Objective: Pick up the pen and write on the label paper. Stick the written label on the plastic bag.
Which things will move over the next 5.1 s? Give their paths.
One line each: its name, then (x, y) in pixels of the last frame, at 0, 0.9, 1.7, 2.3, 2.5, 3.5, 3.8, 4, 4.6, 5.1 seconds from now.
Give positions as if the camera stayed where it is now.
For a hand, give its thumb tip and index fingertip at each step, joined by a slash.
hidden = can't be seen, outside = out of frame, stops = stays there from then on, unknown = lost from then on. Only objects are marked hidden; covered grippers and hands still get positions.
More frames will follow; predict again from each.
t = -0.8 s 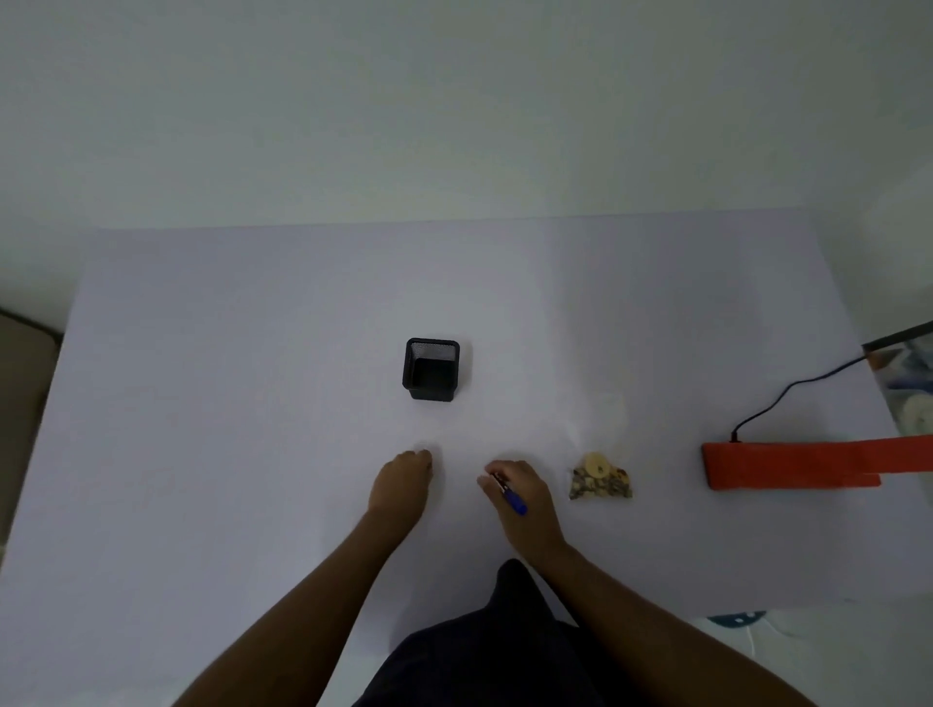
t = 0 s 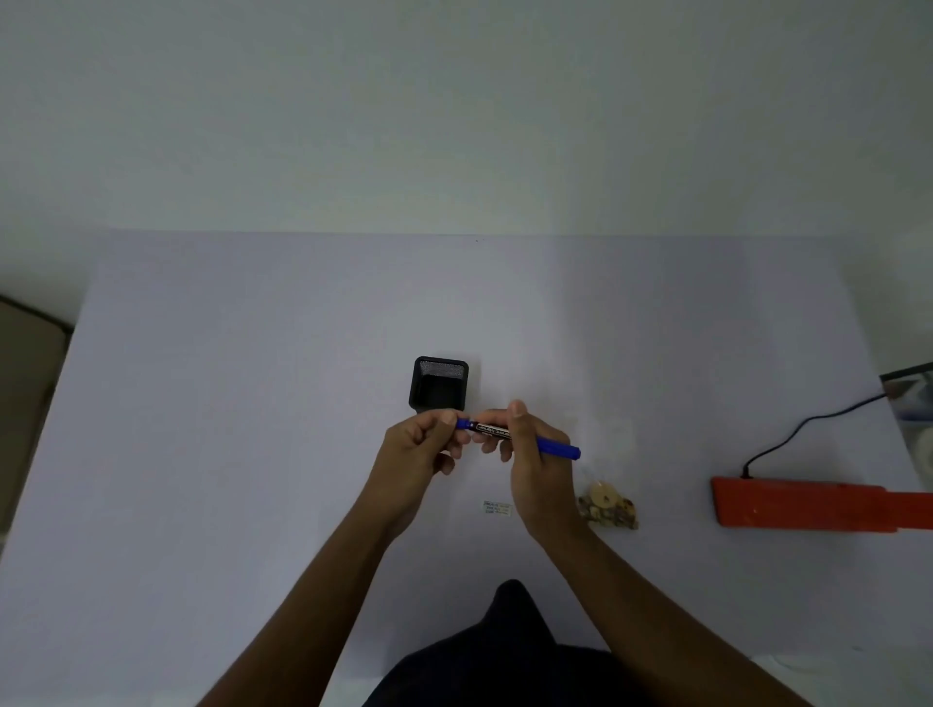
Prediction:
blue marker pen: (513, 436) (408, 379) (419, 297) stops
black mesh pen holder: (439, 383) (440, 384) (439, 310) (430, 309) stops
small white paper label: (499, 507) (499, 507) (499, 507) (499, 507) (499, 507) (505, 515) (494, 515) (499, 510) (585, 480) (593, 461)
left hand: (444, 415)/(467, 420) (378, 344)/(372, 368) (434, 289)/(407, 281) (494, 482)/(489, 471) (512, 518)/(498, 503) (497, 512)/(492, 525) (482, 502)/(482, 514) (485, 496)/(496, 508) (576, 468)/(574, 475) (584, 466)/(572, 457)
right hand: (520, 406)/(481, 412) (455, 410)/(463, 399) (456, 316)/(452, 324) (521, 467)/(515, 460) (536, 511)/(530, 500) (521, 533)/(505, 509) (524, 532)/(511, 507) (517, 532)/(514, 505) (602, 484)/(598, 487) (599, 461)/(608, 455)

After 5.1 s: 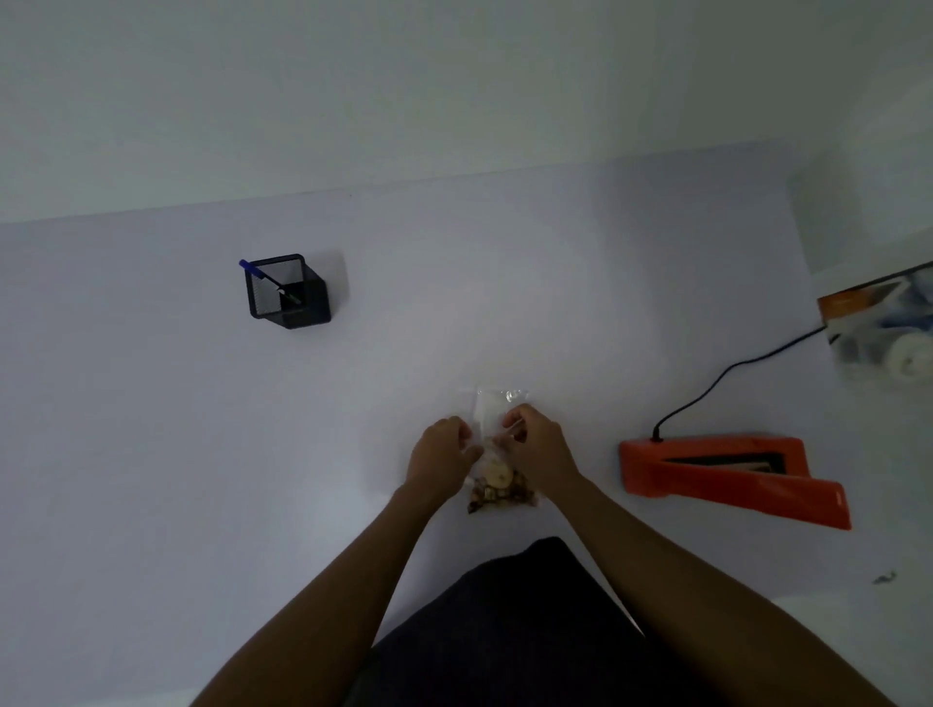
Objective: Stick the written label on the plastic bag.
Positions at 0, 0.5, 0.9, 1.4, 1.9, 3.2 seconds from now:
left hand: (480, 446)/(468, 437) (505, 432)/(466, 438) (498, 434)/(466, 436) (484, 437)/(464, 432) (509, 437)/(464, 425) (469, 456)/(461, 473)
right hand: (496, 439)/(506, 431) (487, 436)/(517, 435) (483, 434)/(524, 436) (500, 437)/(532, 439) (493, 437)/(529, 438) (536, 475)/(538, 486)

